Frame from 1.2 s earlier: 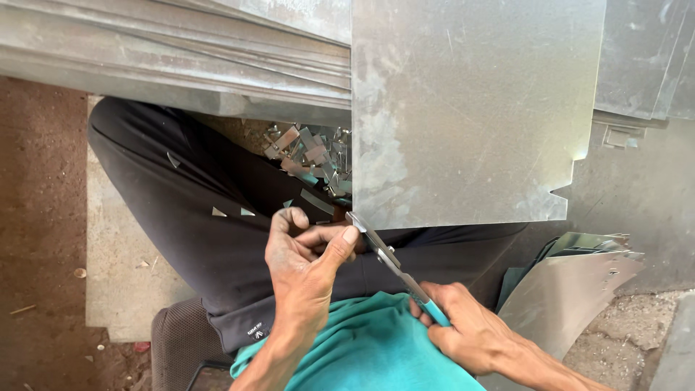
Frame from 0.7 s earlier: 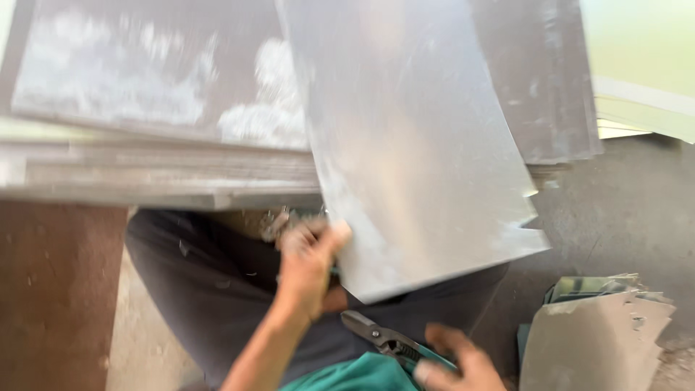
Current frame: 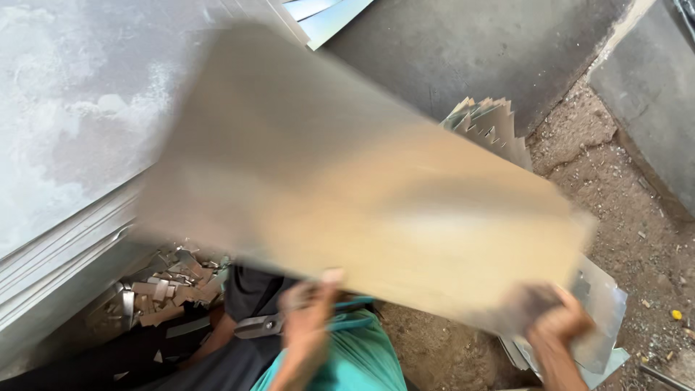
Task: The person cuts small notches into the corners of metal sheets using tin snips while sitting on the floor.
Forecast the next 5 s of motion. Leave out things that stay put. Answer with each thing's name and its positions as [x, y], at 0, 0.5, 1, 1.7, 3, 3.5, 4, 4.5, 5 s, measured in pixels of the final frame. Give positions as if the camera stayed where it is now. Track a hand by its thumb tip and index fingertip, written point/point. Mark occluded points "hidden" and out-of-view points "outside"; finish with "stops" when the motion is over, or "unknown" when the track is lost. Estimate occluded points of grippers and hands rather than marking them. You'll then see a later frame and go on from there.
tin snips with teal handles: [295, 323] [295, 323] [247, 336] hidden [280, 328] [280, 328] [289, 319] [255, 322] [286, 329]
notched metal sheet: [364, 190] [501, 218] [432, 218] stops
left hand: [333, 276]/[338, 295] [406, 270]/[409, 263] [139, 287]/[123, 267] [96, 390]/[82, 368] outside [169, 363]/[148, 353] [112, 330]/[115, 319] [189, 325]/[239, 324] [199, 357]/[252, 368]
right hand: [545, 270]/[546, 266] [489, 241]/[502, 232] [259, 322]/[254, 304] [145, 342]/[134, 330] [179, 352]/[173, 344] [193, 315]/[170, 297] [333, 352]/[323, 309] [288, 357]/[294, 342] [349, 363]/[344, 351]

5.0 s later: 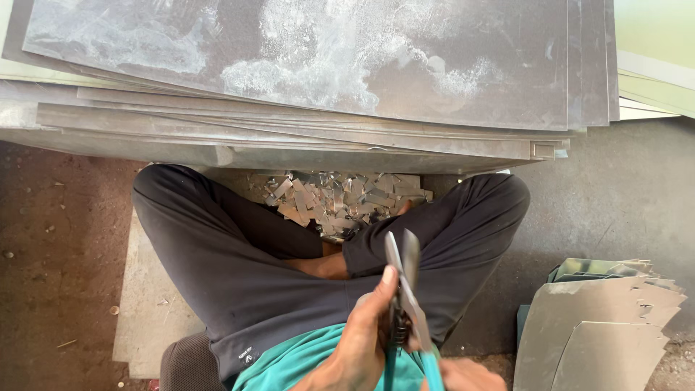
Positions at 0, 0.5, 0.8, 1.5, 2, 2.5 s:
tin snips with teal handles: [408, 308] [417, 324] [405, 307] [359, 267] [358, 243] [399, 234]
curved metal sheet with white stains: [309, 49] [309, 49] [309, 49] [309, 49] [296, 39] [337, 59]
left hand: [385, 272]/[411, 312] [394, 293]/[410, 331] [383, 277]/[404, 313] [96, 64]/[83, 57] outside [184, 168]/[130, 148]
right hand: [431, 376]/[428, 364] [428, 308]/[422, 295] [412, 311]/[412, 278] [375, 324]/[361, 315] [374, 297]/[359, 288] [390, 283]/[372, 264]

